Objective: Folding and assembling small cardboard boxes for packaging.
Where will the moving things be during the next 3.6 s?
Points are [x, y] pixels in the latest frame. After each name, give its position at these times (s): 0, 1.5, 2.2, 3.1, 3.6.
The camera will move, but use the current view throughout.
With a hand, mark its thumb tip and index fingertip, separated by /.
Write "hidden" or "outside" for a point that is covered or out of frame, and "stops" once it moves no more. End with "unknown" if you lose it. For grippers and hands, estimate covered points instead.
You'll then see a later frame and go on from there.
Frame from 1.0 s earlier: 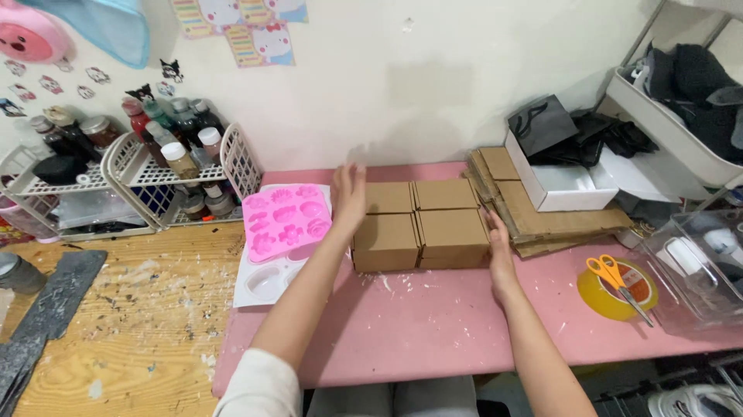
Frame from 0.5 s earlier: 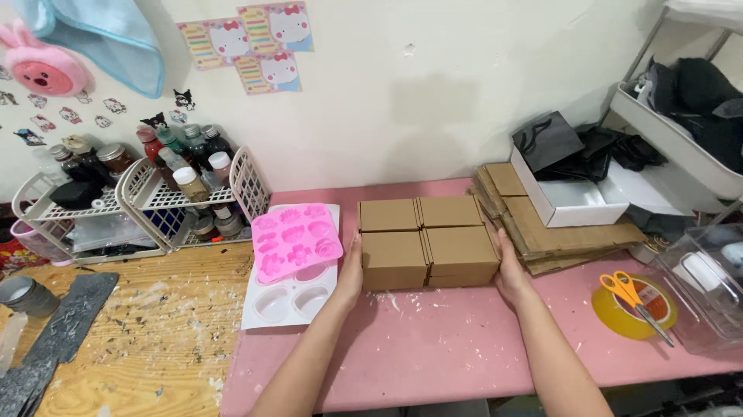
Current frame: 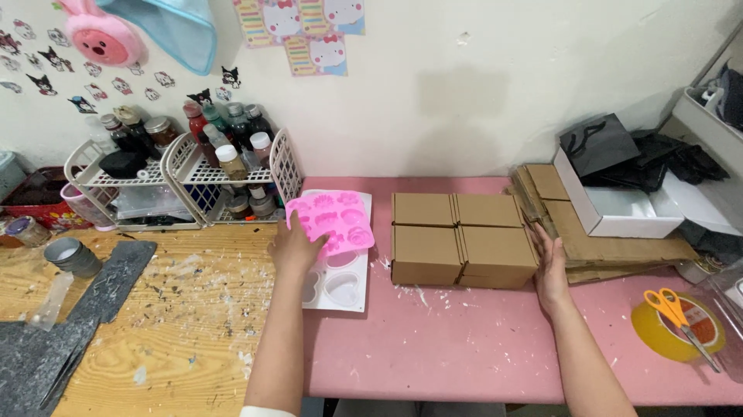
orange-handled scissors: [679, 322] [679, 322] [679, 322] [679, 312] [666, 308]
left hand: [328, 237]/[292, 211] [297, 241]/[290, 241] [387, 262]/[389, 251] [394, 306]/[396, 295] [425, 313]/[398, 281]
right hand: [560, 236]/[535, 223] [556, 242]/[528, 233] [551, 248]/[525, 245] [611, 322]/[658, 301] [552, 297]/[576, 275]

